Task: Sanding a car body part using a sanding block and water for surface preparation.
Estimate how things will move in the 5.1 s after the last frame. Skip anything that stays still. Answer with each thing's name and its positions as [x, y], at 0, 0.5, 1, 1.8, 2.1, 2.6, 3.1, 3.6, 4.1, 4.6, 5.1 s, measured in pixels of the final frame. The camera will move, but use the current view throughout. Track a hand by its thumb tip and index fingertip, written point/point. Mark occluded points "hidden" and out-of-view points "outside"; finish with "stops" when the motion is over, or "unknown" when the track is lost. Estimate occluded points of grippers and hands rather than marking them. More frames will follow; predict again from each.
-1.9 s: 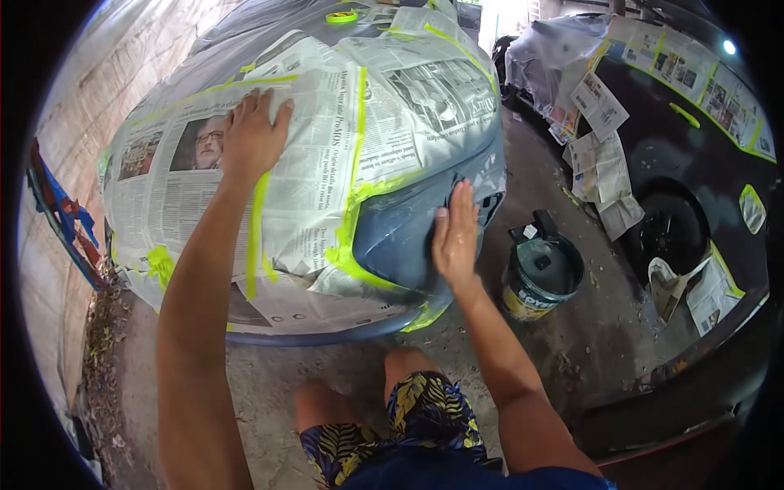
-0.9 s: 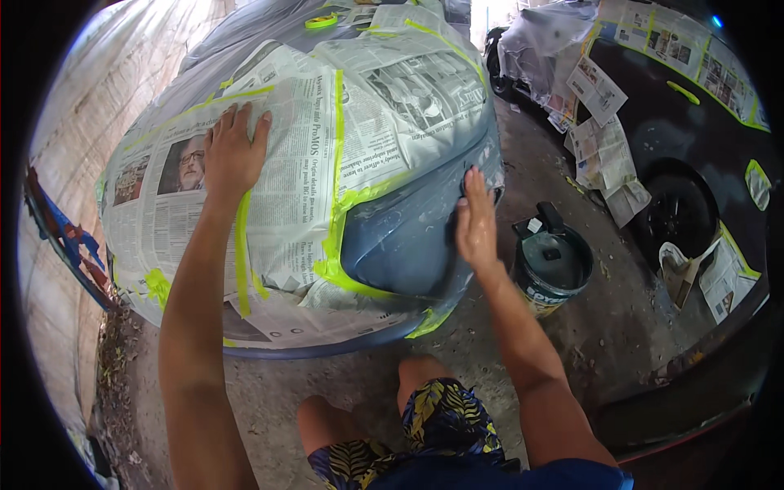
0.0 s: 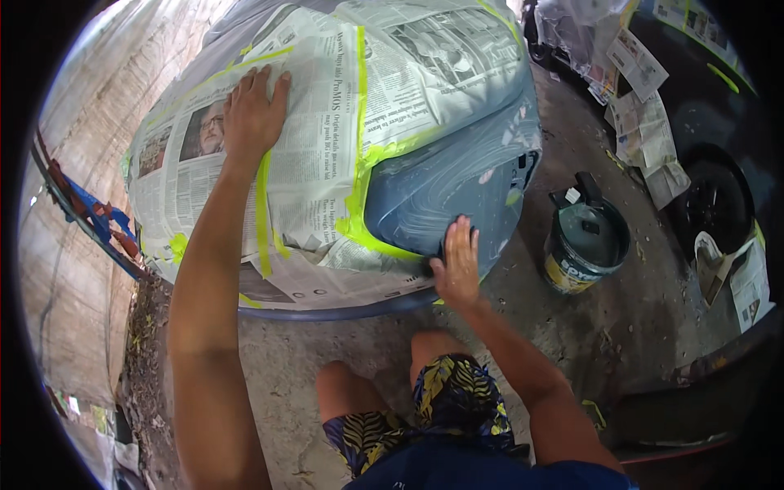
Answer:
dark folded sandpaper: [445, 249] [396, 236] [431, 251] [386, 213] [429, 204] [419, 171] [426, 166] [384, 186] [411, 236] [458, 215] [431, 248]
right hand: [418, 255]/[434, 218] [415, 271]/[414, 238] [415, 264]/[411, 233] [404, 252]/[392, 218] [426, 202]/[412, 173] [418, 186]/[403, 167] [427, 175]/[410, 158] [401, 202]/[382, 181] [421, 220]/[419, 180] [459, 207]/[485, 184] [445, 234]/[471, 216]

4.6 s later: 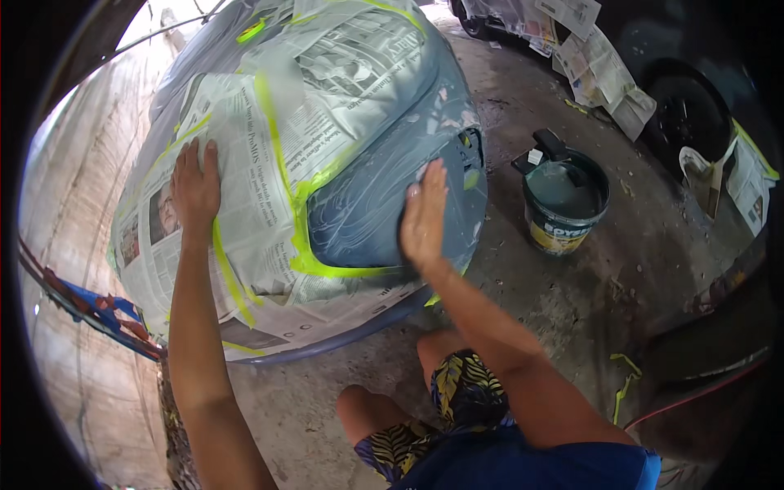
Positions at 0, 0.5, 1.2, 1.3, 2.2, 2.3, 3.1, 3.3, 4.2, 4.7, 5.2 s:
dark folded sandpaper: [409, 218] [398, 257] [356, 262] [398, 270] [436, 242] [389, 246] [411, 245] [454, 184] [431, 238] [454, 182] [454, 183]
right hand: [406, 210]/[426, 178] [406, 238]/[429, 212] [377, 261]/[403, 233] [407, 254]/[431, 235] [437, 216]/[456, 208] [406, 228]/[427, 208] [422, 216]/[443, 193] [451, 177]/[459, 172] [444, 201]/[456, 187] [451, 170]/[453, 162] [447, 170]/[449, 164]

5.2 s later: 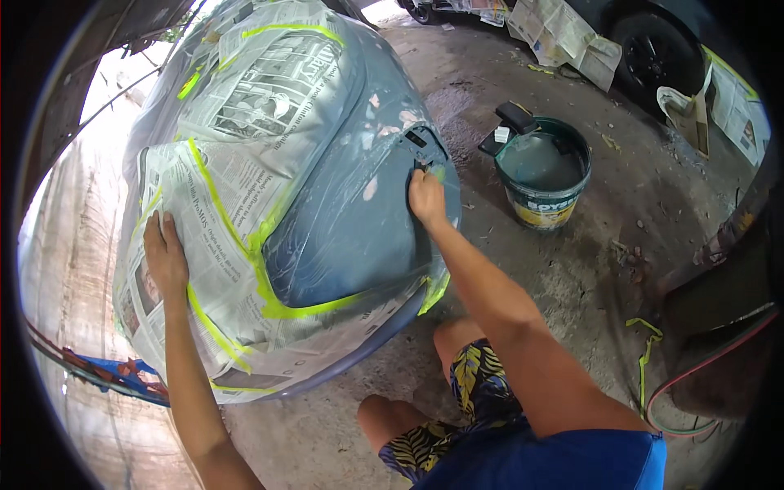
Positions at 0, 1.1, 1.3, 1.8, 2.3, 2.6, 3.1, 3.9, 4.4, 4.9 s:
dark folded sandpaper: [416, 186] [398, 184] [424, 186] [373, 233] [421, 193] [420, 201] [386, 249] [369, 264] [393, 202] [420, 181]
right hand: [405, 176]/[408, 168] [408, 173]/[407, 157] [414, 176]/[416, 170] [380, 210]/[386, 178] [407, 188]/[413, 176] [403, 196]/[410, 182] [387, 225]/[405, 200] [372, 231]/[380, 196] [379, 209]/[395, 177] [431, 179]/[429, 182]

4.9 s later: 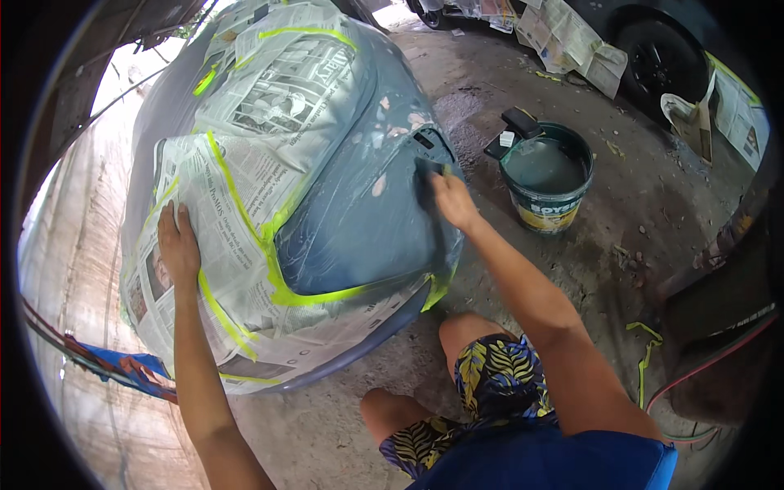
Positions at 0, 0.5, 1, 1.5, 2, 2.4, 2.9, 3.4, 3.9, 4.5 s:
dark folded sandpaper: [426, 181] [549, 166] hidden hidden hidden hidden hidden hidden hidden hidden
black sanding block: [521, 122] [521, 122] [521, 122] [515, 119] [551, 151] [539, 179] [510, 133] [502, 135] [534, 130] [535, 134]
left hand: [181, 208]/[169, 203] [172, 215]/[164, 209] [169, 220]/[162, 211] [170, 217]/[163, 211] [168, 221]/[162, 210] [168, 222]/[160, 212] [170, 219]/[160, 211] [171, 217]/[164, 210] [170, 220]/[162, 211] [180, 208]/[168, 203]
right hand: [437, 179]/[435, 182] [545, 160]/[547, 159] [530, 132]/[544, 121] [507, 130]/[525, 108] [541, 152]/[553, 135] [533, 182]/[540, 176] [511, 141]/[513, 121] [501, 145]/[506, 127] [545, 125]/[533, 128] [535, 140]/[540, 121]

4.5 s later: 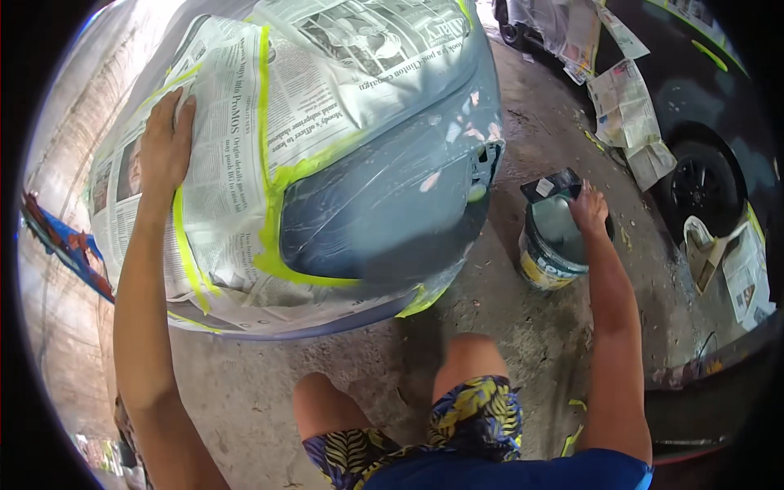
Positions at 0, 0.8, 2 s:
black sanding block: [576, 196] [424, 215] [426, 216]
left hand: [187, 102]/[176, 90] [204, 100]/[184, 86] [204, 100]/[183, 87]
right hand: [570, 200]/[583, 185] [440, 185]/[469, 182] [447, 177]/[472, 177]

